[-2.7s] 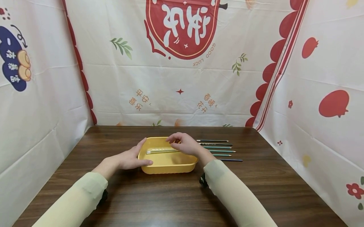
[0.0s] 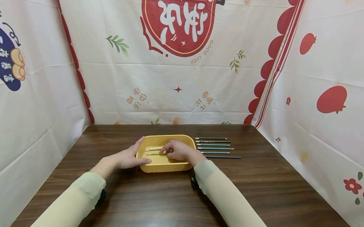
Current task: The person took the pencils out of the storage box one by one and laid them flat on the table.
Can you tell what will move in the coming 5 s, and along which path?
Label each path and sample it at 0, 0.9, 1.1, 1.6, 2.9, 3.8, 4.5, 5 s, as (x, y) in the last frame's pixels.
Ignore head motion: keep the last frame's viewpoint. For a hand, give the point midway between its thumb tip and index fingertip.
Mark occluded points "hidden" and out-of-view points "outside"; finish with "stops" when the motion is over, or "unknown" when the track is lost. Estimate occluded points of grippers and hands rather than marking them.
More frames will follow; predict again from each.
yellow pencil: (165, 154) (167, 153) (167, 152) (165, 148) (215, 148) (221, 161) stops
right hand: (170, 155) (170, 154) (169, 154) (167, 149) (218, 148) (222, 161) stops

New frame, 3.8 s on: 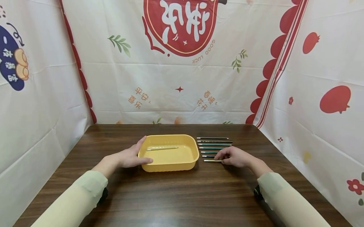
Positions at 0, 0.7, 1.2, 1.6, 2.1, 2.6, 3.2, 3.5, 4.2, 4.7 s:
right hand: (224, 161) (223, 161) (224, 161) (223, 158) (212, 147) (192, 142) (174, 142) (170, 144) (169, 152) (169, 155)

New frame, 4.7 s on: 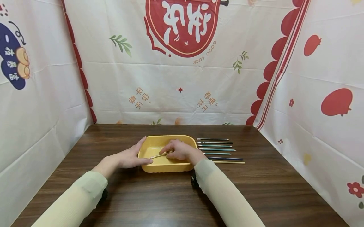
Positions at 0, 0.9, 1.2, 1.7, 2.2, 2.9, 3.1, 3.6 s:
pale yellow-green pencil: (165, 154) (169, 154) (168, 151) (171, 143) (195, 145) (222, 162) (223, 165) (222, 167)
right hand: (169, 156) (171, 154) (169, 152) (173, 145) (198, 146) (224, 163) (224, 166) (223, 167)

